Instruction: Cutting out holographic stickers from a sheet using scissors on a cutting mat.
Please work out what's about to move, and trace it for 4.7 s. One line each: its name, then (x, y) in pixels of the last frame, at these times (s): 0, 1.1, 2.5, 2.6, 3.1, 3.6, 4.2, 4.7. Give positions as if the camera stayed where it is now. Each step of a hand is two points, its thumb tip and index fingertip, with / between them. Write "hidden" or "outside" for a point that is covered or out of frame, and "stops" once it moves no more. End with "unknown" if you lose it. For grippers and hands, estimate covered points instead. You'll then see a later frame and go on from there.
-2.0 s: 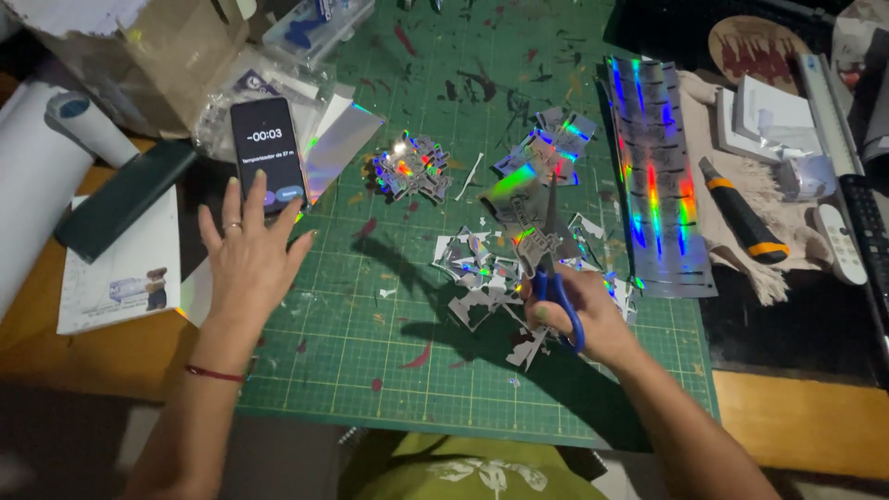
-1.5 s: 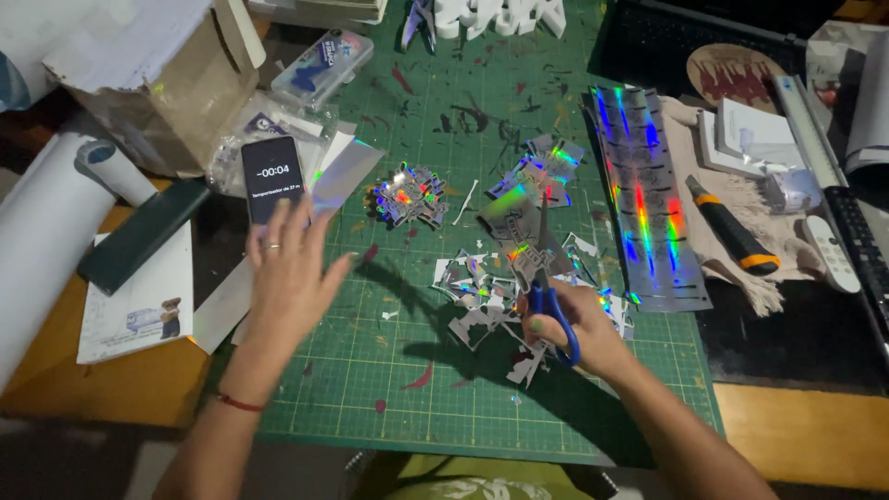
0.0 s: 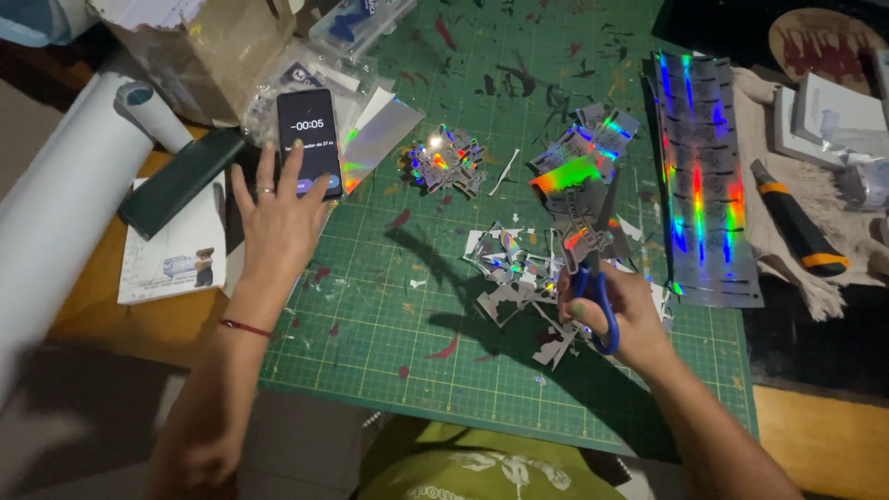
blue-handled scissors: (593, 264) (574, 270) (566, 277) (565, 278) (566, 279) (573, 273) (581, 273) (587, 272)
holographic sticker piece: (574, 203) (557, 214) (558, 222) (559, 224) (557, 226) (561, 227) (569, 235) (570, 237)
left hand: (326, 205)/(324, 183) (547, 217)/(529, 240) (542, 213)/(515, 244) (543, 215)/(517, 245) (547, 221)/(522, 249) (555, 227)/(524, 263) (557, 247)/(531, 281) (554, 242)/(539, 286)
right hand: (549, 308)/(557, 305) (547, 313)/(549, 298) (554, 322)/(553, 309) (551, 324)/(551, 309) (554, 329)/(551, 311) (556, 321)/(545, 306) (556, 310)/(553, 319) (556, 300)/(555, 319)

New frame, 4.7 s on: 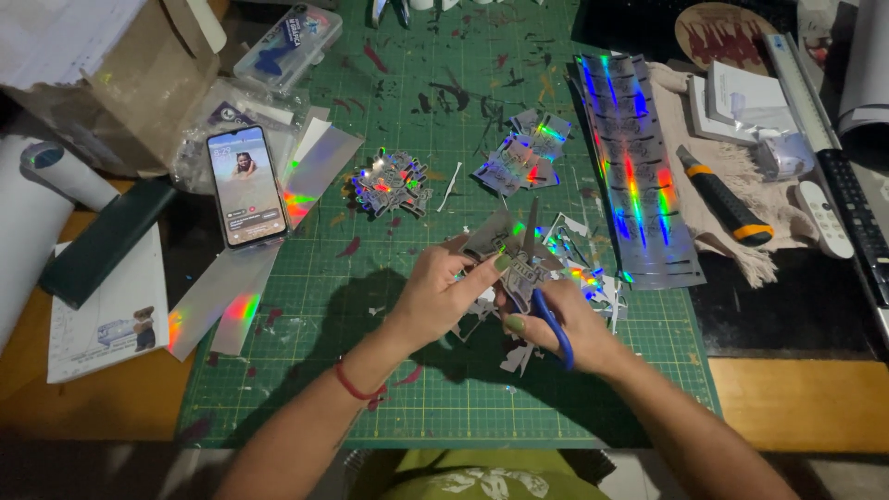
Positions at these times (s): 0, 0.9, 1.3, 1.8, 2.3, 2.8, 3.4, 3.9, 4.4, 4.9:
blue-handled scissors: (529, 287) (521, 287) (517, 288) (517, 290) (521, 284) (514, 292) (511, 297) (509, 299) (510, 295) (522, 287)
holographic sticker piece: (511, 253) (489, 246) (495, 251) (493, 252) (502, 240) (505, 246) (492, 255) (491, 258) (494, 251) (508, 251)
left hand: (496, 260)/(489, 305) (479, 247)/(475, 266) (484, 243)/(458, 274) (484, 243)/(462, 273) (484, 241)/(479, 260) (477, 239)/(474, 262) (477, 247)/(467, 256) (478, 251)/(470, 263) (477, 248)/(472, 263) (496, 260)/(489, 283)
right hand: (502, 321)/(508, 336) (506, 326)/(514, 332) (499, 327)/(501, 325) (501, 329)/(504, 327) (503, 324)/(508, 321) (495, 330)/(500, 323) (497, 339)/(503, 332) (495, 346)/(505, 336) (498, 340)/(501, 331) (504, 331)/(500, 324)

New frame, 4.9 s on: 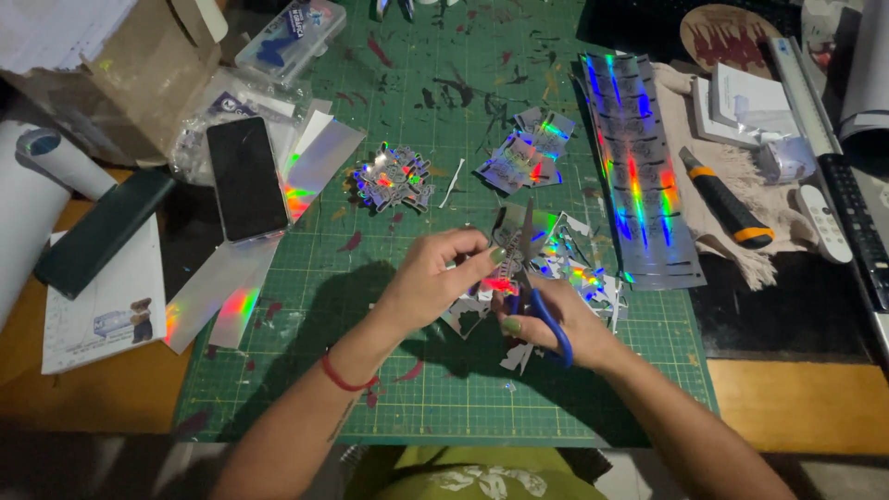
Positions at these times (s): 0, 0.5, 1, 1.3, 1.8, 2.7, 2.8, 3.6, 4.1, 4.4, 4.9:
holographic sticker piece: (511, 249) (513, 252) (510, 254) (508, 254) (516, 269) (536, 265) (535, 265) (522, 262) (514, 269) (511, 272) (502, 273)
left hand: (499, 258)/(491, 281) (497, 266)/(487, 290) (499, 266)/(492, 288) (508, 258)/(493, 280) (494, 245)/(481, 271) (511, 266)/(501, 298) (506, 266)/(503, 298) (492, 241)/(477, 275) (484, 237)/(473, 267) (485, 234)/(471, 267) (479, 238)/(464, 267)
right hand: (506, 329)/(502, 322) (509, 322)/(511, 327) (501, 316)/(515, 332) (509, 317)/(530, 328) (501, 327)/(506, 329) (500, 325)/(504, 328) (500, 325)/(504, 328) (512, 325)/(512, 325) (501, 322)/(500, 325) (509, 323)/(505, 320) (501, 323)/(520, 333)

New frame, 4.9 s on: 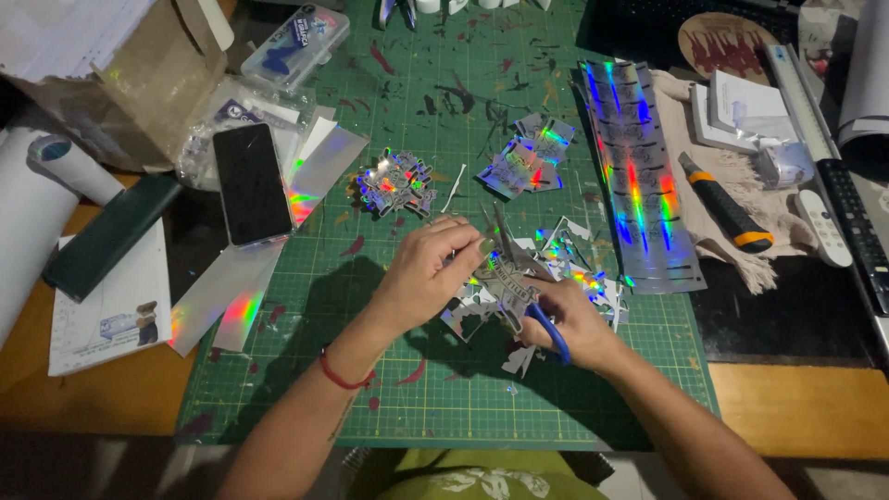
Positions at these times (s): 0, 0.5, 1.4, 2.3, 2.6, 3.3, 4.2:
holographic sticker piece: (506, 276) (511, 266) (491, 252) (499, 257) (500, 257) (494, 255) (481, 261)
left hand: (483, 241)/(468, 270) (501, 258)/(478, 275) (484, 239)/(464, 268) (494, 247)/(469, 274) (495, 246)/(470, 274) (487, 243)/(469, 275) (484, 254)/(475, 266)
right hand: (504, 326)/(523, 337) (512, 314)/(525, 330) (506, 324)/(500, 319) (509, 327)/(495, 310) (507, 328)/(495, 309) (511, 328)/(505, 320) (501, 341)/(505, 331)

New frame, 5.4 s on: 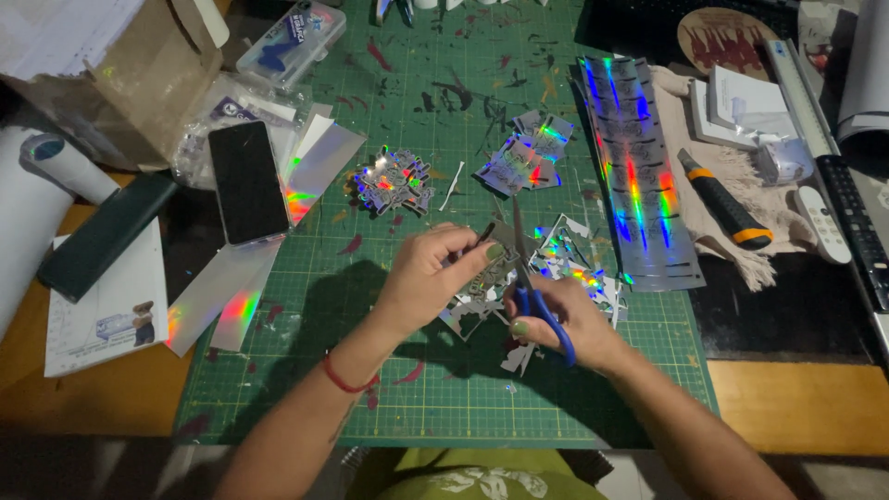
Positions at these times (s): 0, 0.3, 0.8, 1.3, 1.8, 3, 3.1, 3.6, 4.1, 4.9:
blue-handled scissors: (525, 285) (529, 279) (538, 268) (527, 276) (521, 279) (523, 283) (523, 285) (516, 294) (516, 292) (532, 279)
holographic sticker piece: (489, 260) (485, 258) (484, 222) (481, 223) (482, 234) (479, 234) (478, 228) (474, 216) (476, 218) (490, 244)
left hand: (493, 248)/(470, 274) (491, 255)/(475, 274) (474, 236)/(483, 249) (483, 235)/(489, 266) (486, 237)/(486, 267) (486, 240)/(474, 281) (485, 235)/(475, 276) (475, 237)/(474, 256) (480, 240)/(472, 265) (495, 259)/(492, 278)
right hand: (511, 327)/(512, 323) (517, 321)/(514, 318) (517, 307)/(517, 305) (510, 316)/(510, 315) (505, 322)/(503, 314) (511, 325)/(509, 317) (511, 326)/(511, 319) (504, 337)/(510, 329) (505, 334)/(509, 325) (523, 331)/(505, 320)

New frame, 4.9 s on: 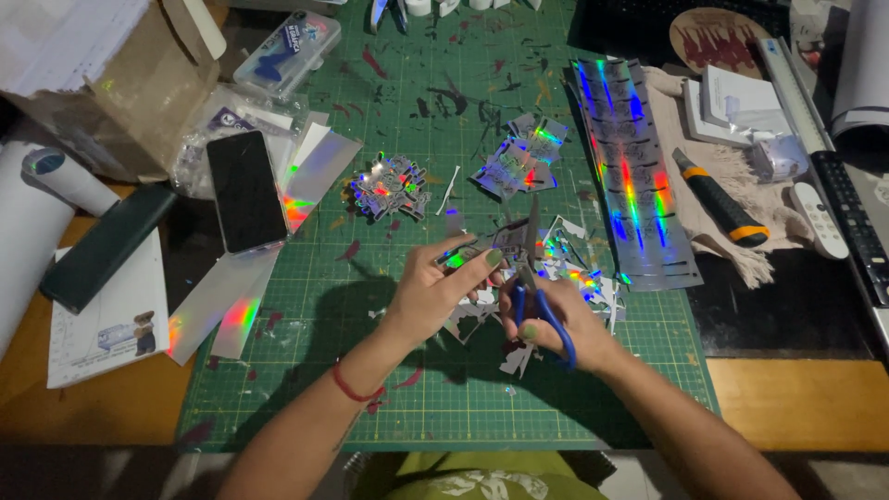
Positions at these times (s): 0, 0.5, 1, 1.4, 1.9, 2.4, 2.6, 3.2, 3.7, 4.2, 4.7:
blue-handled scissors: (526, 281) (526, 284) (526, 283) (525, 281) (527, 280) (523, 286) (519, 287) (517, 290) stops
holographic sticker piece: (483, 247) (475, 243) (479, 244) (488, 251) (485, 251) (479, 264) (479, 270) (488, 285) (479, 288) (485, 292) (478, 292)
left hand: (488, 262)/(486, 281) (488, 255)/(485, 277) (489, 257)/(487, 282) (496, 258)/(493, 281) (494, 256)/(498, 278) (475, 241)/(477, 239) (486, 249)/(488, 257) (492, 254)/(495, 266) (482, 256)/(481, 269) (492, 259)/(494, 268) (486, 261)/(485, 274)

